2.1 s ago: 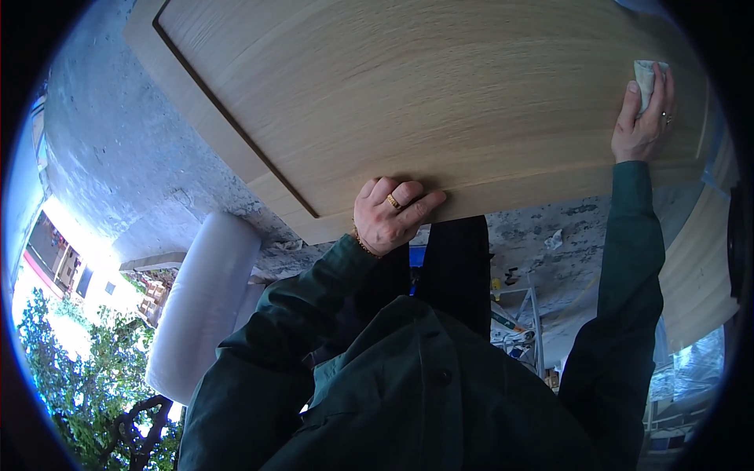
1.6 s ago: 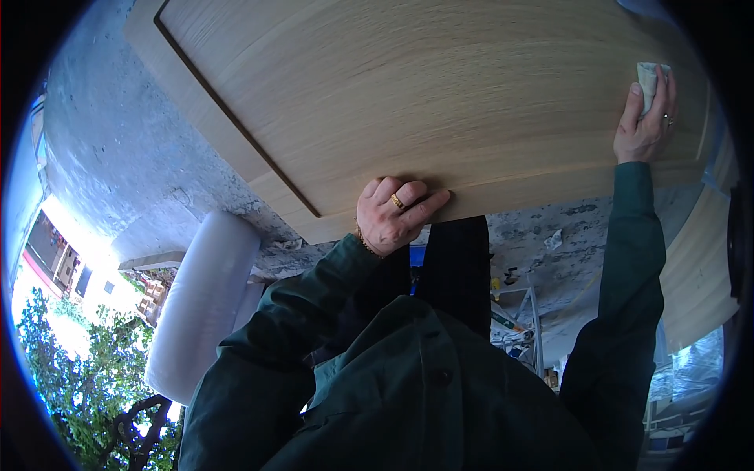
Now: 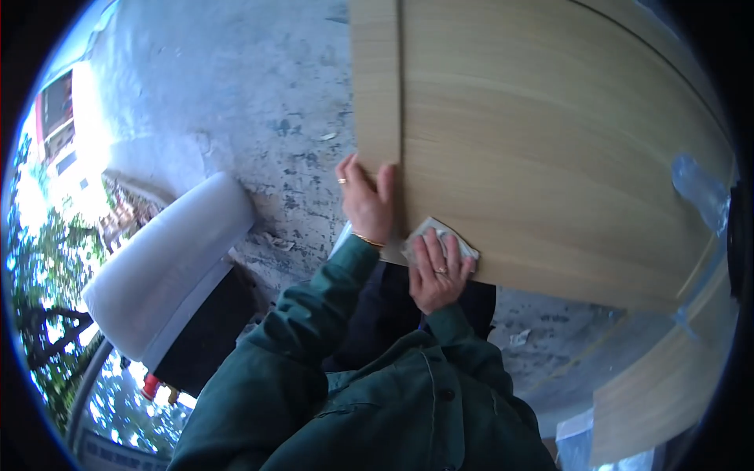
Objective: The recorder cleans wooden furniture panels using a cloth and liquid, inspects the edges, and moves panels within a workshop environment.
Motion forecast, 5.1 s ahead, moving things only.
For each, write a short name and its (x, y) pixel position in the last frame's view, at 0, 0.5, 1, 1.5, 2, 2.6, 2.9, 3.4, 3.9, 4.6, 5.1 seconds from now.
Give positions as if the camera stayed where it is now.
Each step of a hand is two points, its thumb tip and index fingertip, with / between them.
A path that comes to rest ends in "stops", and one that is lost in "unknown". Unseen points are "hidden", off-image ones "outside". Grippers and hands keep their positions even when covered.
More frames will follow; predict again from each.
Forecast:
framed wooden cabinet door panel: (548, 130) (548, 130) (548, 130) (548, 130) (548, 130) (548, 130) (548, 130) (548, 130) (548, 130) (548, 130) (587, 128)
folded white cloth: (439, 244) (613, 273) (530, 246) (642, 195) (679, 193) (631, 237) (634, 279) (591, 463) (599, 461) (633, 427) (634, 419)
clear plastic bottle with blue cap: (705, 194) (705, 194) (705, 194) (705, 194) (698, 181) (677, 212) (605, 303) (538, 468) outside (612, 433) (614, 425)
left hand: (386, 167)/(363, 155) (401, 165)/(359, 145) (400, 165)/(371, 145) (363, 160)/(325, 142) (683, 210)/(689, 127) (661, 229)/(660, 154) (586, 306)/(609, 257) (520, 428)/(561, 392) (549, 376)/(590, 322) (562, 260)/(588, 245) (565, 253)/(584, 240)
right hand: (421, 264)/(422, 242) (601, 276)/(619, 266) (508, 259)/(531, 243) (617, 205)/(645, 188) (660, 200)/(681, 189) (614, 244)/(637, 227) (628, 281)/(654, 269) outside/(585, 466) (553, 469)/(588, 468) (601, 438)/(627, 430) (602, 433)/(630, 422)

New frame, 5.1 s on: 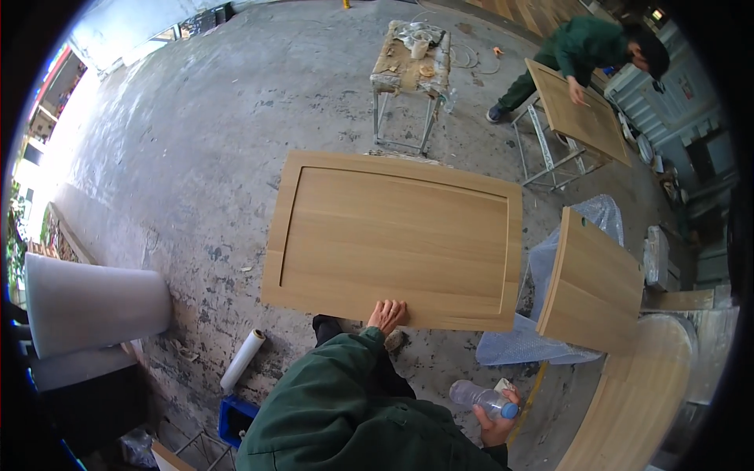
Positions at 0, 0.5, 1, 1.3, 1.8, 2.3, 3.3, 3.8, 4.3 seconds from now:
framed wooden cabinet door panel: (397, 241) (396, 242) (391, 259) (378, 285) (407, 236) (435, 165) (449, 175) (448, 174) (447, 193)
folded white cloth: (504, 387) (509, 388) (508, 385) (530, 387) (603, 421) (562, 409) (503, 319) (474, 280) hidden
clear plastic bottle with blue cap: (483, 399) (488, 398) (487, 395) (505, 398) (572, 420) (531, 408) (441, 283) (454, 281) (493, 338)
left hand: (394, 314)/(402, 301) (393, 317)/(398, 308) (382, 336)/(387, 328) (372, 367)/(380, 357) (369, 271)/(403, 250) (452, 115)/(429, 93) (456, 128)/(472, 106) (449, 133)/(429, 114) (386, 159)/(399, 140)
right hand: (476, 410)/(505, 394) (483, 410)/(511, 393) (482, 407)/(510, 390) (501, 412)/(531, 395) (580, 444)/(608, 428) (541, 418)/(566, 413) (429, 283)/(455, 276) (451, 278)/(474, 280) (496, 340)/(514, 347)

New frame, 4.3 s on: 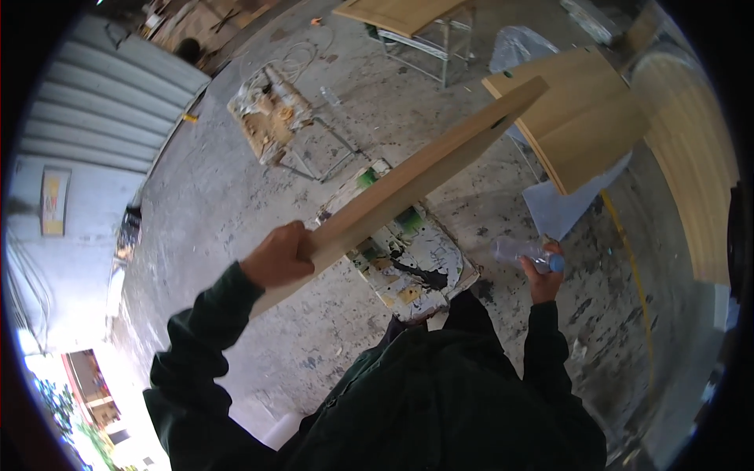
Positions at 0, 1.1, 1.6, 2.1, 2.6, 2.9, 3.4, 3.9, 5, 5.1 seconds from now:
framed wooden cabinet door panel: (383, 206) (400, 245) (387, 219) (411, 232) (407, 233) (405, 236) (398, 235) stops
folded white cloth: hidden hidden hidden hidden hidden hidden (461, 227) (455, 263) (460, 282) (463, 282)
clear plastic bottle with blue cap: (527, 253) (548, 307) (547, 322) (538, 316) (546, 287) (540, 260) (461, 256) (414, 305) (404, 325) (405, 326)
left hand: (312, 268)/(306, 245) (320, 288)/(324, 269) (321, 165)/(315, 167) (359, 176)/(351, 182) (360, 181)/(348, 190) (361, 187)/(344, 187) (458, 300)/(432, 242) (436, 320)/(389, 287) (411, 337)/(400, 303) (411, 335)/(401, 304)
right hand: (525, 260)/(545, 249) (546, 309)/(566, 302) (547, 326)/(568, 321) (546, 319)/(564, 315) (551, 292)/(570, 283) (542, 271)/(561, 256) (464, 273)/(469, 236) (453, 273)/(441, 220) (466, 264)/(450, 261) (468, 264)/(451, 261)

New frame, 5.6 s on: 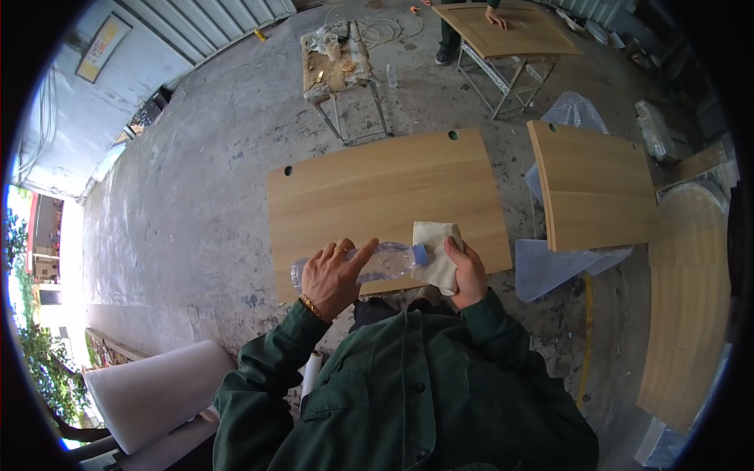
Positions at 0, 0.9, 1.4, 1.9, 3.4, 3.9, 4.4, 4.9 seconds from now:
folded white cloth: (460, 223) (491, 192) (417, 203) (380, 220) (434, 172) (461, 166) (483, 133) (490, 206)
clear plastic bottle with blue cap: (363, 264) (333, 248) (306, 204) (313, 219) (312, 218) stops
left hand: (357, 276)/(373, 242) (352, 250)/(331, 235) (320, 199)/(297, 196) (340, 210)/(323, 200) stops

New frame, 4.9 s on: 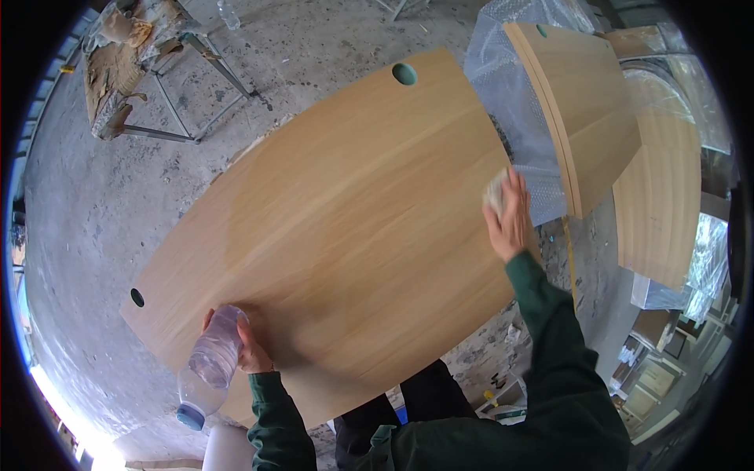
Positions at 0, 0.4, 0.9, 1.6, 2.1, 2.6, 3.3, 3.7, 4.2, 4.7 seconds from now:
folded white cloth: (498, 192) (345, 361) (351, 356) (347, 377) (465, 278) (529, 247) (501, 258) (311, 411) (377, 240) (389, 179)
clear plastic bottle with blue cap: (211, 364) (197, 363) (191, 358) (176, 344) (173, 342) (180, 337) (187, 334) (190, 323) (165, 417) (191, 421)
left hand: (238, 321)/(206, 317) (229, 320)/(199, 315) (226, 316)/(197, 313) (217, 309)/(197, 301) (214, 309)/(193, 301) (222, 306)/(199, 296) (229, 306)/(211, 301) (244, 313)/(218, 305) (184, 388)/(160, 382) (196, 391)/(177, 388)
right hand: (487, 210)/(502, 180) (333, 380)/(311, 363) (340, 370)/(335, 344) (336, 391)/(323, 371) (446, 290)/(468, 265) (518, 253)/(537, 236) (482, 266)/(504, 246) (325, 396)/(304, 389) (358, 256)/(386, 227) (365, 191)/(390, 161)

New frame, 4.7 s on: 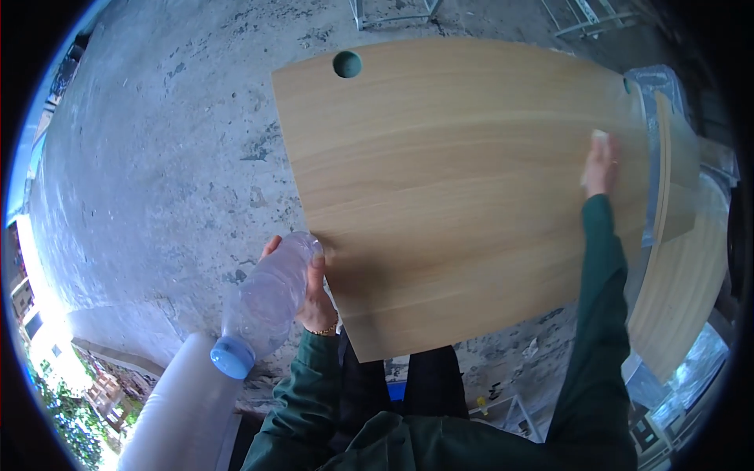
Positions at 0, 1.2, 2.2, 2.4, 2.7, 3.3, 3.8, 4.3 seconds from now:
folded white cloth: (601, 142) (378, 94) (294, 143) (282, 78) (311, 162) (319, 200) (372, 346) (521, 293)
clear plastic bottle with blue cap: (267, 304) (266, 289) (279, 292) (287, 290) (260, 289) (220, 345) (215, 349) (220, 339)
left hand: (314, 256)/(270, 244) (316, 231)/(268, 221) (322, 237)/(280, 222) (333, 234)/(277, 222) (297, 235)/(261, 228) (248, 300)/(216, 298) (251, 303)/(216, 301) (260, 295)/(223, 290)
right hand: (586, 140)/(601, 132) (387, 108)/(388, 72) (276, 166)/(265, 120) (269, 108)/(260, 64) (307, 190)/(283, 146) (310, 228)/(303, 210) (368, 363)/(353, 353) (500, 307)/(519, 283)

